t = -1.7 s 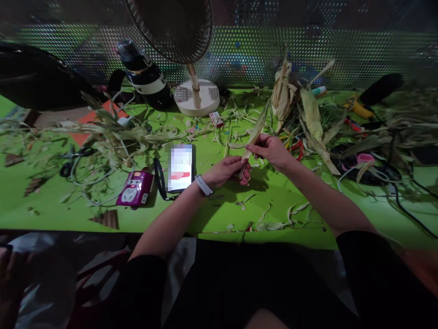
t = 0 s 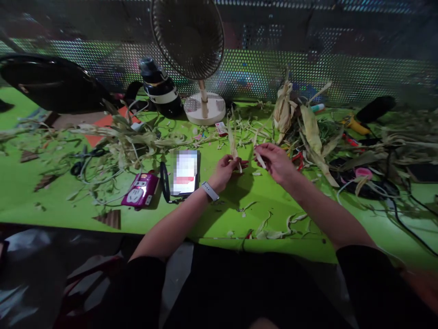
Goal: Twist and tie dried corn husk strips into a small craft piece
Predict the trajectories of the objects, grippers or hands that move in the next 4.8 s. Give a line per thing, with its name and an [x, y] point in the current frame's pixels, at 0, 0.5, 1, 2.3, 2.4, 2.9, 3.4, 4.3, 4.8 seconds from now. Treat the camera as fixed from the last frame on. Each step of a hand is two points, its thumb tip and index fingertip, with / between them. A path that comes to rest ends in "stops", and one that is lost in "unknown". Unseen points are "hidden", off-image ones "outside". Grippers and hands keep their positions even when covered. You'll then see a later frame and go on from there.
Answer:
dried corn husk bundle: [233, 146] [245, 150] [247, 151] [254, 148] [256, 148] [215, 117] [230, 128] [244, 141] [236, 135]
pale corn husk strip: [259, 157] [248, 170] [250, 169] hidden hidden hidden hidden hidden hidden
narrow corn husk strip: hidden hidden hidden [233, 153] [233, 153] [231, 163] [233, 171] [247, 143] hidden
left hand: [240, 158]/[238, 160] [246, 162]/[245, 164] [247, 163]/[248, 164] [253, 166]/[252, 167] [252, 164]/[250, 168] [215, 133]/[217, 139] [230, 147]/[230, 150] [239, 155]/[239, 156] [235, 152]/[236, 152]
right hand: [256, 149]/[259, 149] [242, 164]/[247, 163] [243, 160]/[250, 162] [248, 161]/[252, 160] [250, 160]/[254, 159] [227, 174]/[236, 176] [238, 174]/[240, 172] [244, 149]/[245, 150] [238, 148]/[239, 150]

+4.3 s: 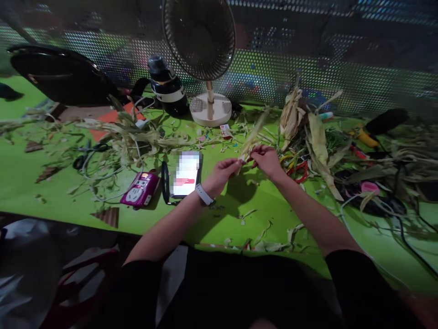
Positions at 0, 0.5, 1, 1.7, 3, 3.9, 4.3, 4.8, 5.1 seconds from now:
dried corn husk bundle: [249, 146] [242, 141] [253, 146] [250, 143] [245, 146] [250, 145] [252, 144] [252, 138] [250, 139]
right hand: [248, 154]/[250, 155] [243, 153]/[244, 156] [247, 153]/[249, 158] [247, 151]/[246, 153] [241, 155]/[244, 157] [244, 153]/[246, 156] [245, 152]/[249, 154] [245, 152]/[255, 142] [245, 152]/[253, 147]

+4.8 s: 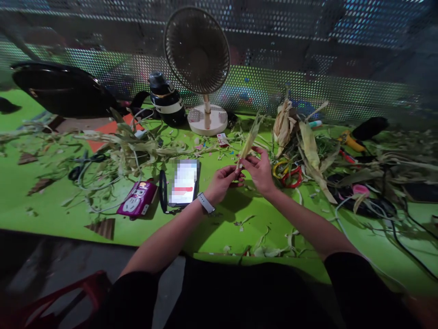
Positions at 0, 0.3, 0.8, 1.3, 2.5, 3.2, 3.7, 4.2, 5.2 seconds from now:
dried corn husk bundle: [247, 146] [246, 147] [249, 147] [246, 149] [249, 150] [256, 149] [254, 152] [226, 151] [217, 158]
left hand: [243, 171]/[242, 170] [241, 170]/[240, 169] [243, 171]/[241, 171] [243, 173]/[241, 171] [244, 175]/[244, 172] [247, 177]/[246, 176] [237, 172]/[237, 172] [199, 145]/[214, 146] [229, 160]/[234, 162]
right hand: [241, 159]/[250, 150] [241, 160]/[249, 155] [241, 159]/[247, 157] [244, 157]/[248, 160] [247, 159]/[251, 158] [252, 152]/[250, 155] [265, 138]/[264, 143] [252, 153]/[252, 153] [249, 158]/[240, 162]

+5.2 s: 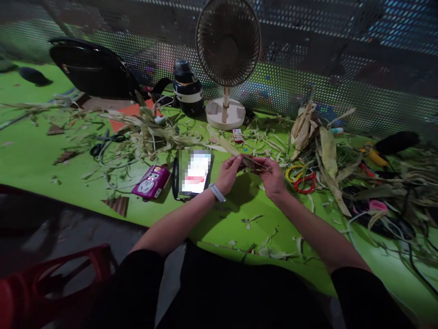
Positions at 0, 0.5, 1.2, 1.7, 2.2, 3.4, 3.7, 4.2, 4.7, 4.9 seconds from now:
left hand: [245, 156]/[249, 159] [249, 157]/[253, 160] [249, 159]/[253, 163] [253, 163]/[256, 164] [252, 161]/[254, 163] [253, 163]/[257, 165] [255, 164]/[260, 163] [253, 160]/[257, 161] [253, 163]/[255, 162] [251, 162]/[252, 156]
right hand: [266, 157]/[255, 160] [254, 164]/[256, 162] [249, 169]/[254, 167] [251, 170]/[254, 169] [251, 170]/[253, 169] [252, 171]/[256, 171] [255, 169]/[256, 173] [253, 172]/[252, 170] [252, 171]/[254, 165] [251, 170]/[255, 164]

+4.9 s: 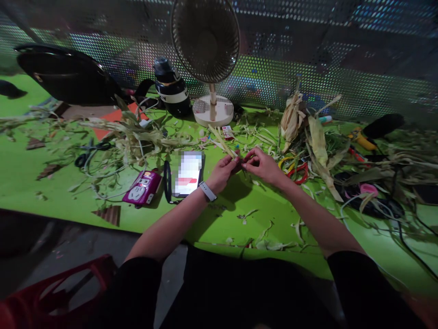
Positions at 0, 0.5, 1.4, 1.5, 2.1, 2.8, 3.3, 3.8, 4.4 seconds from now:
dried corn husk bundle: [227, 148] [224, 146] [240, 139] [240, 138] [251, 146] [261, 144] [261, 145] [237, 135] [237, 135]
left hand: [241, 158]/[243, 152] [239, 157]/[239, 146] [241, 158]/[241, 156] [241, 158]/[241, 156] [248, 162]/[246, 168] [249, 168]/[250, 171] [248, 166]/[249, 170] [236, 152]/[237, 152] [238, 154]/[239, 153]
right hand: [242, 166]/[246, 159] [240, 163]/[247, 155] [236, 165]/[240, 162] [236, 165]/[240, 163] [247, 153]/[246, 157] [250, 149]/[256, 154] [253, 144]/[258, 153] [300, 146]/[297, 150] [284, 172]/[286, 175]

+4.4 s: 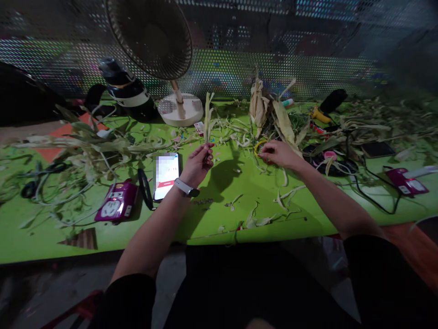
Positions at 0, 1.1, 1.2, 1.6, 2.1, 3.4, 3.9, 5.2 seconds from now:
dried corn husk bundle: [207, 128] [210, 128] [209, 129] [209, 129] [212, 120] [219, 132] [213, 129] [235, 142]
thin green tie strand: [257, 161] [237, 135] [236, 134] [237, 131] [217, 136] [229, 147] [231, 145] [230, 152]
left hand: [211, 146]/[213, 145] [213, 148]/[215, 147] [213, 147]/[215, 147] [212, 147]/[215, 146] [213, 147]/[215, 147] [218, 151]/[220, 152] [212, 147]/[214, 150] [227, 159]/[231, 161]
right hand: [259, 156]/[262, 158] [238, 135]/[240, 134] [240, 141]/[238, 137] [245, 139]/[239, 136] [226, 135]/[220, 128] [237, 144]/[236, 146] [246, 140]/[242, 142] [234, 150]/[232, 153]

